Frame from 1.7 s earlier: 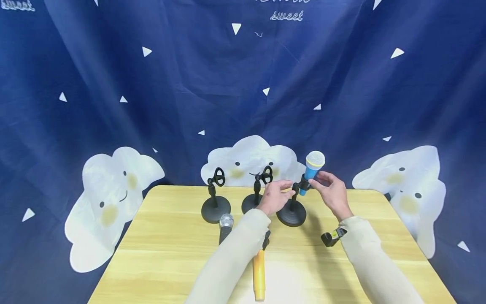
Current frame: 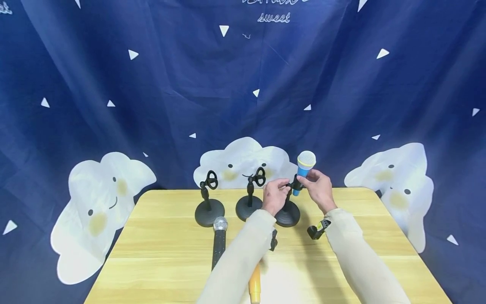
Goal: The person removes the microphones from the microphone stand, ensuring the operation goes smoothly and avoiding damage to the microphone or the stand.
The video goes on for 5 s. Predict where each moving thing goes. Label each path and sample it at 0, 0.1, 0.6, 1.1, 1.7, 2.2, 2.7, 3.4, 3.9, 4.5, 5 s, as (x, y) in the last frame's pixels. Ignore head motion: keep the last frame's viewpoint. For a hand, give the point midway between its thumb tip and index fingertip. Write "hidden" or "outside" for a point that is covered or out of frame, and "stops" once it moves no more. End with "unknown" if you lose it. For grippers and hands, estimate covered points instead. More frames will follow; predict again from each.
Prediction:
blue toy microphone with white head: (302, 172) (302, 172) (302, 173) (302, 172) (301, 172) (302, 171) (302, 167) (303, 163) (304, 161) (305, 159) (308, 156)
right hand: (301, 176) (301, 175) (301, 175) (300, 176) (300, 175) (301, 174) (301, 170) (303, 168) (303, 165) (304, 162) (306, 161)

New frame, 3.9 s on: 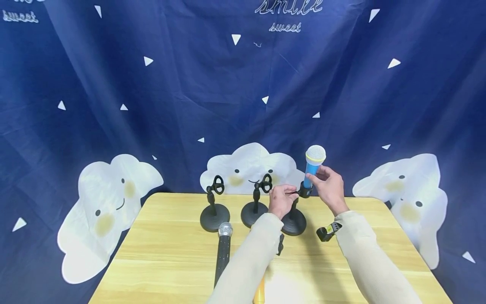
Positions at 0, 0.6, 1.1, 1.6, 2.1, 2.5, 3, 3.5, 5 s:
blue toy microphone with white head: (311, 168) (313, 166) (316, 163) (318, 161) (318, 163) (319, 165) (320, 171) (318, 180) (315, 196)
right hand: (310, 172) (312, 169) (314, 168) (316, 166) (317, 166) (317, 169) (317, 175) (316, 183) (313, 199)

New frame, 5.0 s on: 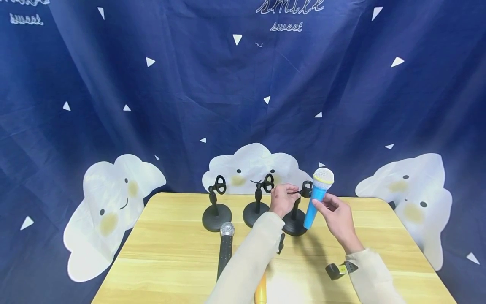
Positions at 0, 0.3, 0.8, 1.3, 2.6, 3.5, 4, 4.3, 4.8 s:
blue toy microphone with white head: (317, 197) (318, 200) (318, 206) (317, 209) (312, 221) (310, 232) (309, 239) (310, 244) (306, 253)
right hand: (315, 199) (316, 202) (316, 208) (316, 211) (312, 222) (309, 233) (308, 239) (309, 244) (304, 253)

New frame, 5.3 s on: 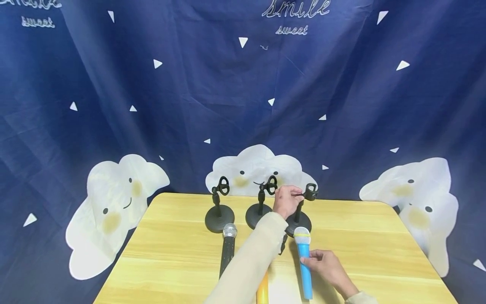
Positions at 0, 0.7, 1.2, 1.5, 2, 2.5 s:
blue toy microphone with white head: (305, 260) (302, 265) stops
right hand: (303, 261) (300, 266) stops

